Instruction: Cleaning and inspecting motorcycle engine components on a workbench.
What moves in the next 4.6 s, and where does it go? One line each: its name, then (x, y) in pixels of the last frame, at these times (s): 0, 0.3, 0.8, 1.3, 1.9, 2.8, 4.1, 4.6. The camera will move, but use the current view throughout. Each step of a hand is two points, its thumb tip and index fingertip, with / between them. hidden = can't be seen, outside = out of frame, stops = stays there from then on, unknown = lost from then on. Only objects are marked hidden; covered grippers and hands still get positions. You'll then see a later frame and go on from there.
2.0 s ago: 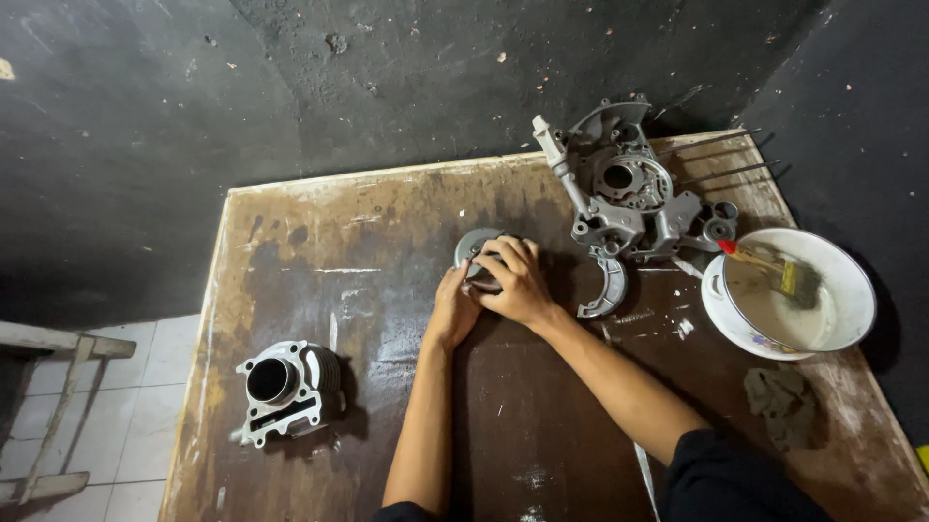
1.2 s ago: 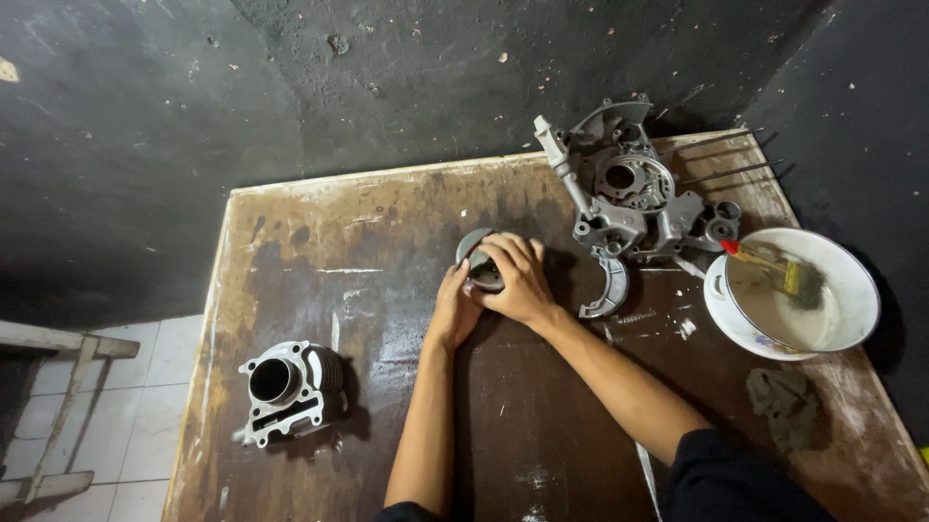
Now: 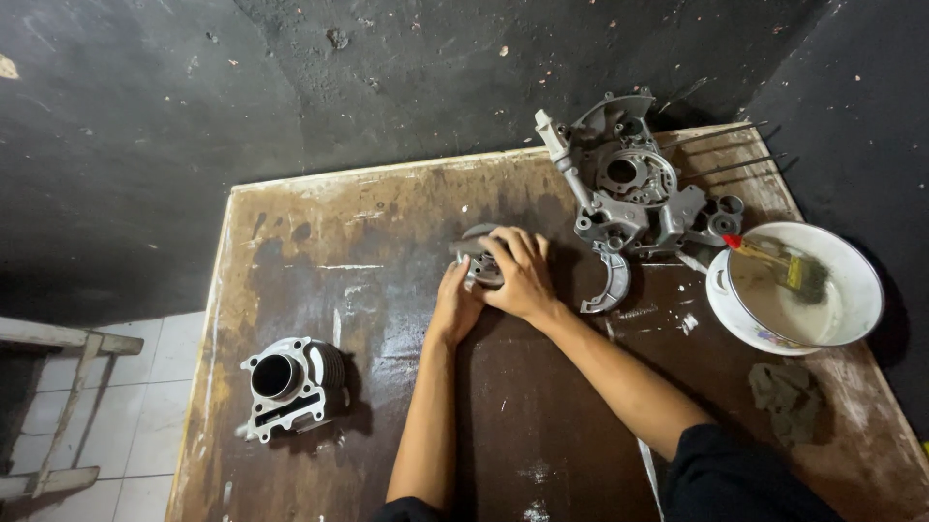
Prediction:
folded gray sandpaper: (473, 246) (481, 262) (473, 245) (474, 245) (476, 253) (480, 240) (505, 237) (500, 241)

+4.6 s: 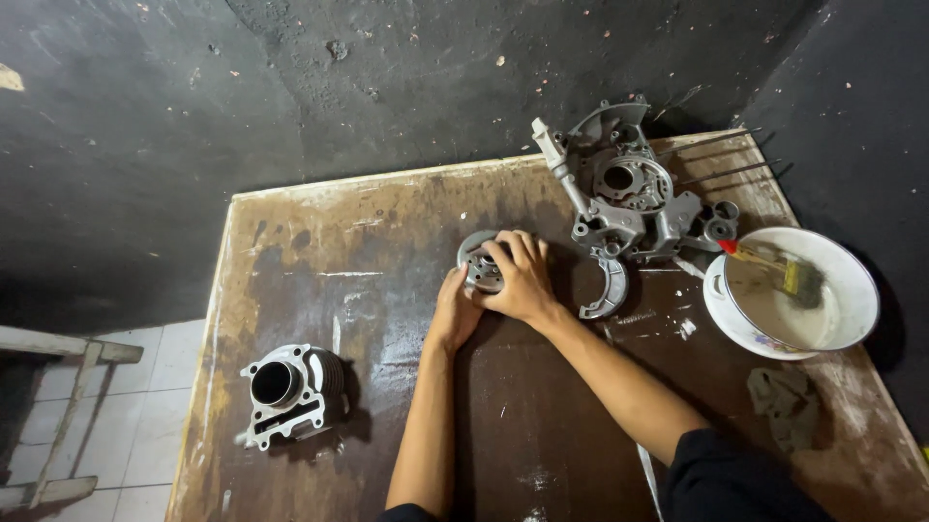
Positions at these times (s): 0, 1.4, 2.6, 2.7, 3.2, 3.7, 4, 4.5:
folded gray sandpaper: (499, 245) (493, 241) (494, 241) (483, 253) (483, 265) (482, 264) (482, 264) (493, 242)

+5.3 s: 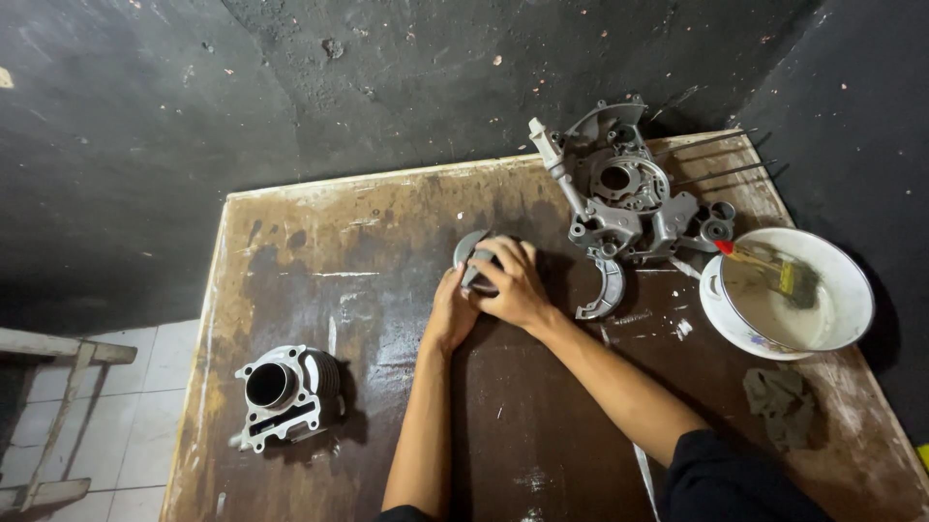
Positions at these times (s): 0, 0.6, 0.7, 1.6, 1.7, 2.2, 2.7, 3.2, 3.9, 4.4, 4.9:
right hand: (472, 291)/(471, 261) (470, 293)/(472, 259) (469, 294)/(479, 247) (471, 293)/(481, 243) (470, 293)/(478, 247) (470, 290)/(474, 260) (469, 291)/(476, 257) (470, 292)/(486, 241) (470, 292)/(473, 259) stops

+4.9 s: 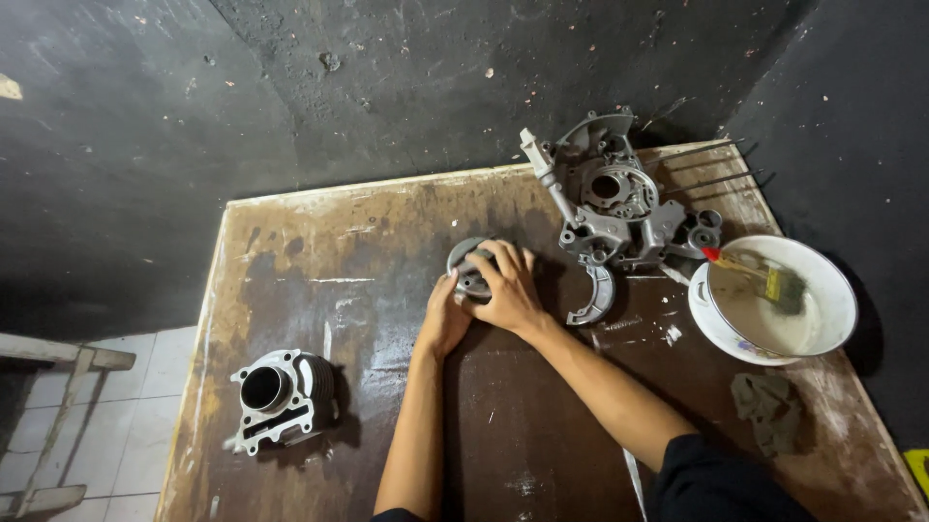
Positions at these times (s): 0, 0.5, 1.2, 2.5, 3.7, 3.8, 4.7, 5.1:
folded gray sandpaper: (470, 262) (471, 257) (471, 268) (467, 260) (485, 247) (474, 265) (468, 279) (466, 257)

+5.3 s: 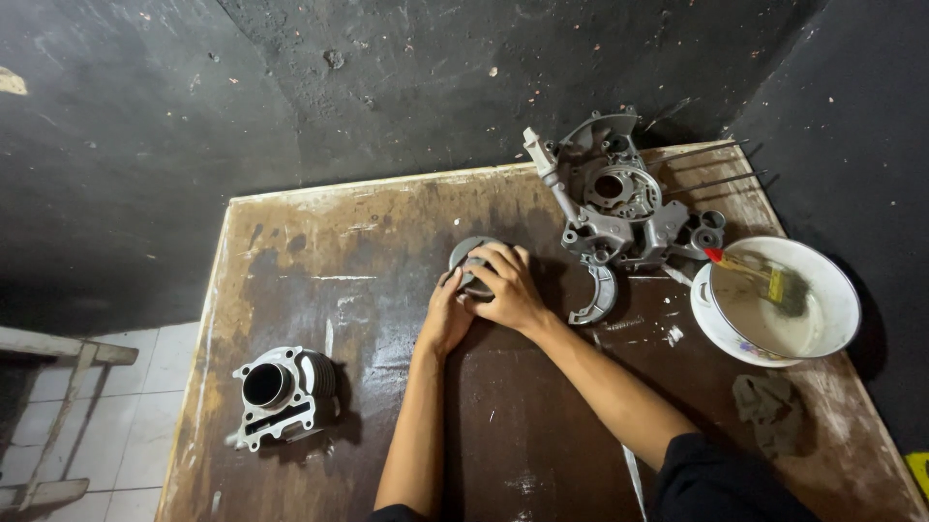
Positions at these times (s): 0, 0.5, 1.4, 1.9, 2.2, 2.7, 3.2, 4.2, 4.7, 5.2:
folded gray sandpaper: (470, 271) (472, 266) (472, 265) (472, 272) (472, 266) (470, 282) (471, 273) (471, 271) (468, 249) (471, 269)
right hand: (468, 298)/(466, 269) (466, 299)/(470, 259) (465, 299)/(471, 261) (464, 299)/(469, 264) (465, 299)/(472, 261) (467, 298)/(466, 274) (463, 298)/(468, 264) (465, 299)/(466, 268) (466, 295)/(478, 247) (466, 297)/(471, 265)

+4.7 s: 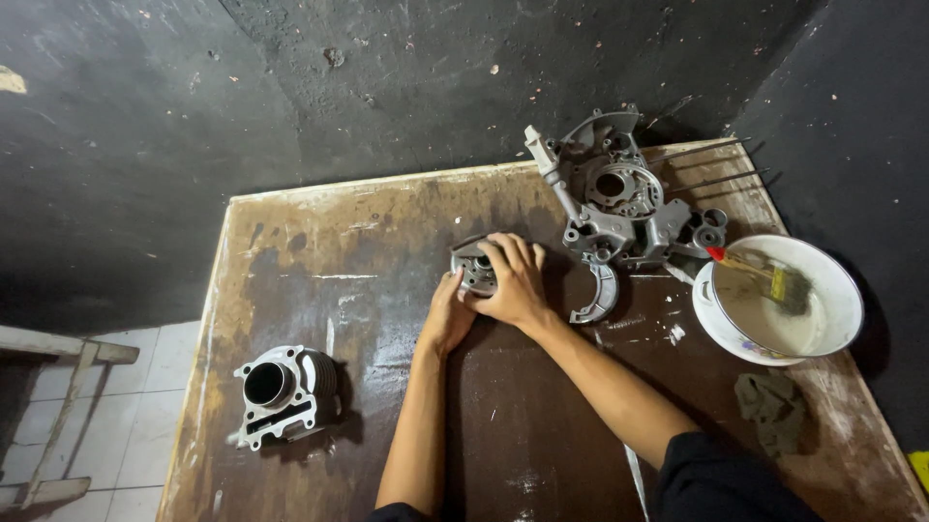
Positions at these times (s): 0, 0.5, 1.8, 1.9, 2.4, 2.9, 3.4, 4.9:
folded gray sandpaper: (470, 248) (473, 268) (475, 266) (469, 260) (471, 257) (468, 259) (473, 272) (469, 248)
right hand: (468, 294)/(480, 246) (468, 296)/(473, 264) (468, 296)/(472, 263) (466, 294)/(473, 257) (467, 294)/(474, 253) (467, 296)/(475, 256) (468, 296)/(470, 268) (467, 293)/(481, 247)

